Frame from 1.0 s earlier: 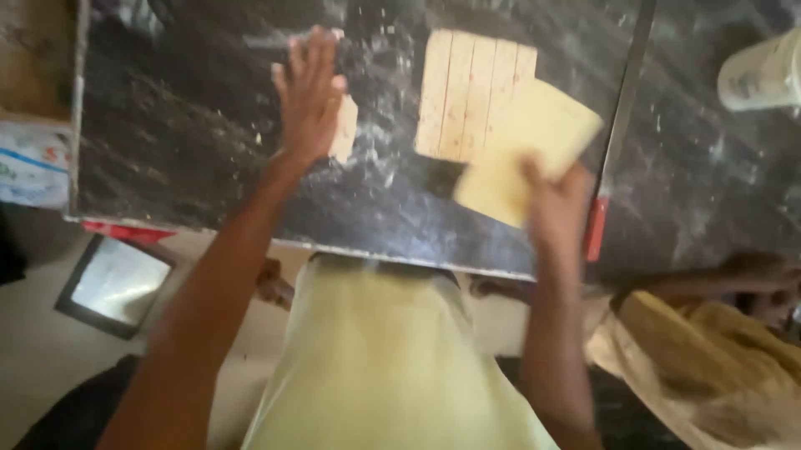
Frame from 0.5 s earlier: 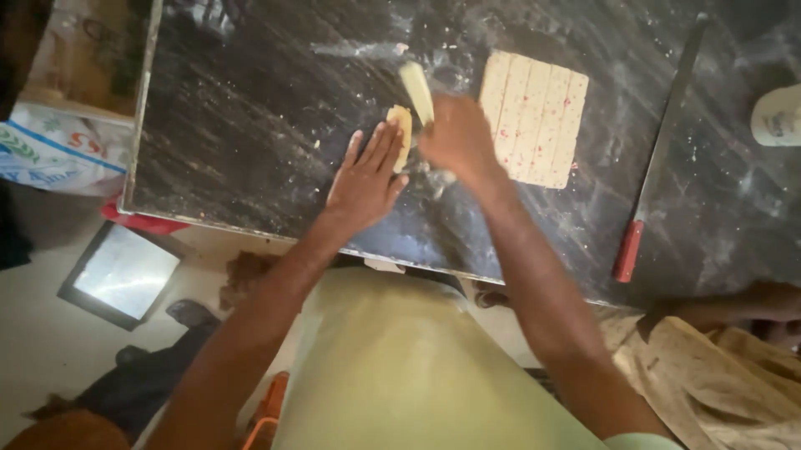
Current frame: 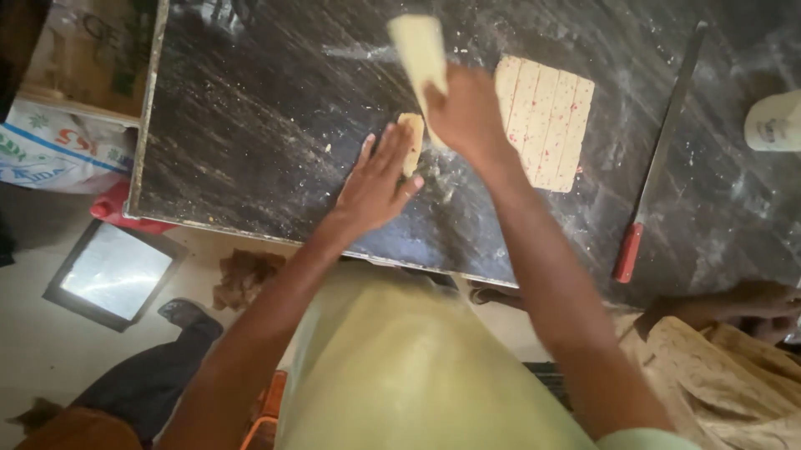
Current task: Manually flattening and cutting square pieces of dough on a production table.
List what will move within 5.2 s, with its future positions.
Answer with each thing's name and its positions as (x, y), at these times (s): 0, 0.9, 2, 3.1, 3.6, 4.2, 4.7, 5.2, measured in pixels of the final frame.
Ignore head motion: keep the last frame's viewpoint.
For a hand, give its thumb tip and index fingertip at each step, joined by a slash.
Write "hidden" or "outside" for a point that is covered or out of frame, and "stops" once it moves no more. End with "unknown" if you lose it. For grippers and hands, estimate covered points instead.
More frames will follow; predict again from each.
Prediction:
pale yellow plastic dough scraper: (422, 65) (541, 262) (709, 204) (698, 195) stops
long knife with red handle: (660, 151) (660, 151) (660, 151) (563, 173) (440, 165) (431, 174) (444, 161) (422, 173)
small oblong piece of dough: (408, 144) (421, 146) (440, 148) (439, 151) (425, 151) (423, 149) (406, 159) (398, 169)
left hand: (419, 176)/(404, 125) (488, 97)/(481, 52) (454, 163)/(457, 120) (432, 167)/(413, 116) (416, 167)/(430, 132) (413, 164)/(426, 130) (383, 155)/(412, 137) (380, 200)/(404, 148)
right hand: (425, 97)/(430, 96) (535, 269)/(532, 266) (714, 207)/(717, 202) (543, 270)/(566, 247) (425, 271)/(445, 240) (416, 280)/(435, 249) (427, 266)/(445, 236) (407, 278)/(427, 247)

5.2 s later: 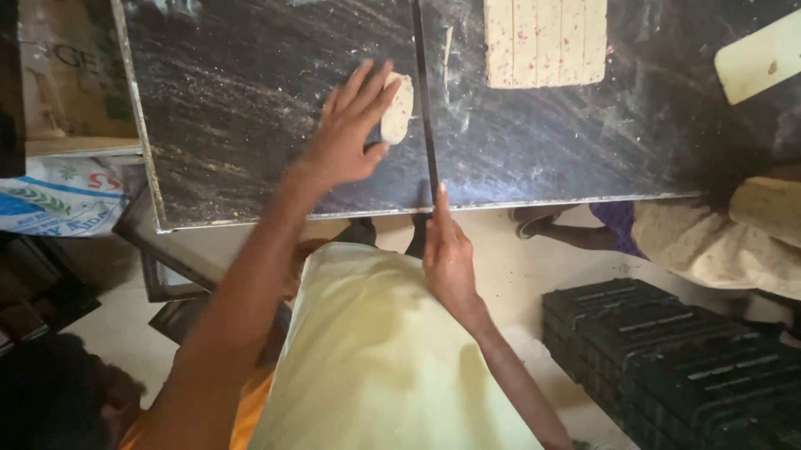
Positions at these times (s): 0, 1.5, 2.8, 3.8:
long knife with red handle: (425, 106) (432, 99) (363, 121) (385, 110)
small oblong piece of dough: (397, 108) (381, 108) stops
left hand: (386, 148)/(398, 81) (371, 138)/(362, 54) (352, 131)/(346, 114) (370, 130)/(354, 82)
right hand: (432, 226)/(446, 186) (442, 215)/(455, 175) (398, 222)/(396, 183) (423, 213)/(418, 172)

